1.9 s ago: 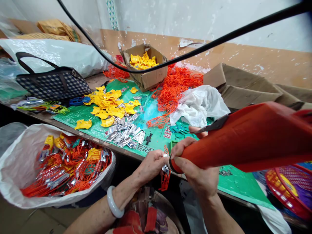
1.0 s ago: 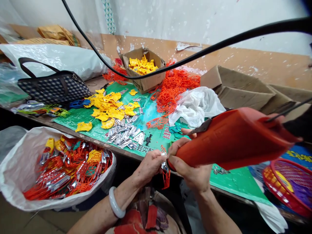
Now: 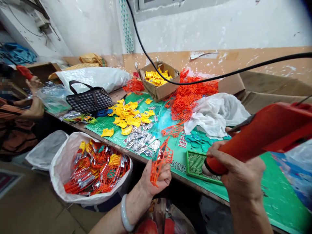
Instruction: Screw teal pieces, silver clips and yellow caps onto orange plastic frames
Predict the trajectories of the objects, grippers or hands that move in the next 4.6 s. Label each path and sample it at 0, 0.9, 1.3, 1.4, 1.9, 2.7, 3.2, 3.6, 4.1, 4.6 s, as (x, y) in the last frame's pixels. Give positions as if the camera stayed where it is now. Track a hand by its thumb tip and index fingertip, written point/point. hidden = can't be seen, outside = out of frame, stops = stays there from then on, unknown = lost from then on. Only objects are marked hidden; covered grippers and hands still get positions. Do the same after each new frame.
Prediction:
red electric screwdriver: (258, 136) (233, 122) (234, 115) (227, 107) (239, 97) stops
orange plastic frame with teal piece: (160, 161) (156, 158) (158, 167) (156, 168) (144, 168) (150, 156) (154, 157) (154, 158) (164, 158) (165, 153)
silver clip: hidden hidden hidden hidden hidden (160, 156) (163, 155) (163, 156) (166, 153) (168, 158)
left hand: (163, 155)/(158, 164) (161, 154)/(154, 160) (155, 153)/(155, 157) (154, 153)/(153, 157) (141, 150)/(146, 153) (140, 139)/(148, 143) (145, 144)/(151, 141) (146, 146)/(151, 146) (156, 156)/(158, 144) (163, 157)/(169, 161)
right hand: (210, 149)/(219, 148) (203, 133)/(215, 131) (202, 133)/(244, 115) (185, 131)/(196, 116) (147, 130)/(147, 127) (155, 147)/(156, 146) (163, 151)/(165, 149) (162, 154)/(161, 152) (166, 156)/(167, 157) (170, 161)/(171, 159)

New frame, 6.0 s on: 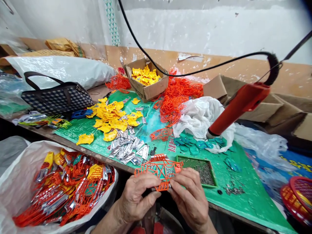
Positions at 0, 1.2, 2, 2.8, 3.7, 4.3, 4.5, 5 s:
red electric screwdriver: (236, 109) (236, 109) (236, 109) (226, 127) (223, 133) (223, 135) (228, 134) (284, 169)
orange plastic frame with teal piece: (160, 172) (164, 171) (167, 194) (170, 193) (169, 193) (171, 201) (170, 204) (171, 210)
silver clip: (162, 189) hidden (165, 187) (169, 186) (169, 183) (171, 191) (171, 194) (173, 200)
left hand: (159, 192)/(166, 186) (154, 184)/(164, 181) (171, 191)/(173, 192) (175, 188)/(175, 193) (176, 184)/(176, 189) (178, 194)/(179, 197) (176, 198)/(177, 203) (179, 204)/(180, 205)
right hand: (173, 186)/(169, 185) (172, 186)/(167, 182) (248, 138)/(275, 123) (195, 139)/(199, 136) (195, 142)/(199, 141) (194, 143)/(198, 142) (197, 142)/(201, 141) (207, 186)/(215, 144)

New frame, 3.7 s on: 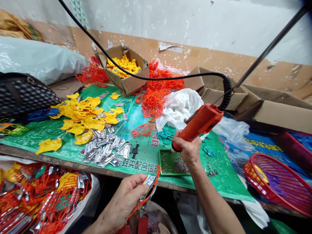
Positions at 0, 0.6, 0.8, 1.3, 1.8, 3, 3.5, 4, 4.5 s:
red electric screwdriver: (197, 126) (196, 127) (200, 127) (240, 164) (223, 173) (232, 134) (203, 128) (200, 128) (199, 128)
orange plastic frame with teal piece: (149, 192) (150, 200) (150, 203) (150, 210) (147, 213) (146, 187) (152, 178) stops
silver clip: (149, 182) (151, 190) (151, 193) (153, 198) (151, 201) (144, 182) (147, 173) (146, 170) (148, 169)
left hand: (155, 183)/(157, 186) (156, 192)/(159, 195) (155, 196)/(157, 200) (158, 201)/(160, 202) (154, 207)/(158, 204) (150, 182)/(151, 180) (151, 171)/(147, 173) (151, 169)/(145, 170) (152, 167)/(149, 168)
right hand: (174, 137)/(177, 135) (172, 138)/(177, 136) (176, 137)/(179, 135) (178, 186)/(187, 139) (162, 190)/(167, 163) (181, 146)/(187, 144) (176, 137)/(180, 135) stops

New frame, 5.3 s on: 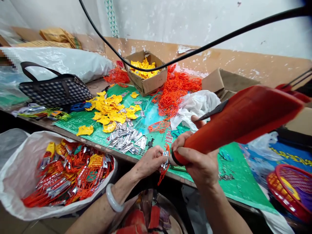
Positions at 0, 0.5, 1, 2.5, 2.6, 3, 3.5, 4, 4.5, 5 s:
red electric screwdriver: (236, 124) (218, 124) (221, 127) hidden (229, 111) (238, 92) stops
orange plastic frame with teal piece: (164, 166) (164, 169) (163, 169) (151, 165) (145, 165) (117, 167) (128, 151) (143, 162) (149, 156) (156, 157)
silver clip: (165, 158) (165, 158) (165, 158) (146, 158) (141, 157) (115, 155) (124, 157) hidden hidden hidden
yellow plastic cap: hidden hidden hidden hidden hidden (128, 114) (140, 139) (147, 154) (153, 153) (167, 158)
left hand: (170, 159)/(166, 157) (169, 157)/(166, 157) (170, 158)/(167, 157) (148, 158)/(150, 149) (139, 154)/(142, 146) (108, 152)/(116, 150) (101, 148)/(127, 138) (150, 165)/(150, 149) (152, 167)/(154, 145) (152, 167)/(168, 152)
right hand: (178, 148)/(181, 148) (170, 148)/(174, 150) (169, 150)/(173, 151) unknown

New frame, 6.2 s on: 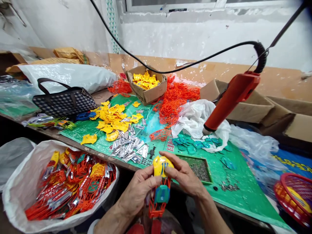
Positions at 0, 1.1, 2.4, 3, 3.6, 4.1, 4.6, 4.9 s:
red electric screwdriver: (231, 102) (231, 102) (231, 102) (226, 115) (213, 129) (213, 131) stops
orange plastic frame with teal piece: (160, 190) (159, 194) (159, 201) (163, 208) stops
yellow plastic cap: (162, 166) (164, 171) (165, 179) (168, 183) stops
left hand: (164, 178)/(168, 170) (160, 168)/(165, 165) (168, 188)/(170, 183) (172, 183)/(173, 187) stops
right hand: (163, 169)/(158, 155) (163, 177)/(161, 158) (165, 184)/(164, 177) (216, 119)/(223, 104) (188, 134)/(195, 134) (189, 137)/(194, 136) (189, 137)/(194, 134) (189, 137)/(192, 137)

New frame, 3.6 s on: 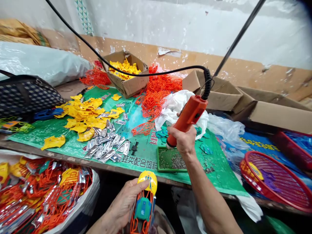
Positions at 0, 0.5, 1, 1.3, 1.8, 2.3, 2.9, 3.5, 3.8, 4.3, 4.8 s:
red electric screwdriver: (188, 120) (189, 122) (187, 123) (186, 123) (187, 134) (171, 139) (165, 142) (195, 124) (191, 121) (189, 122) (185, 122)
orange plastic frame with teal piece: (143, 207) (144, 205) (144, 205) (144, 205) (143, 208) (142, 208) (143, 208) (145, 205) (144, 204) (144, 204) (146, 201)
right hand: (168, 127)/(174, 126) (169, 129)/(174, 128) (169, 130)/(174, 126) (169, 130)/(172, 129) (161, 151)/(163, 150) (150, 156)/(155, 152) (147, 160)/(151, 158) (172, 135)/(174, 136) (171, 130)/(173, 131) (169, 131)/(173, 131) (168, 132)/(172, 132)

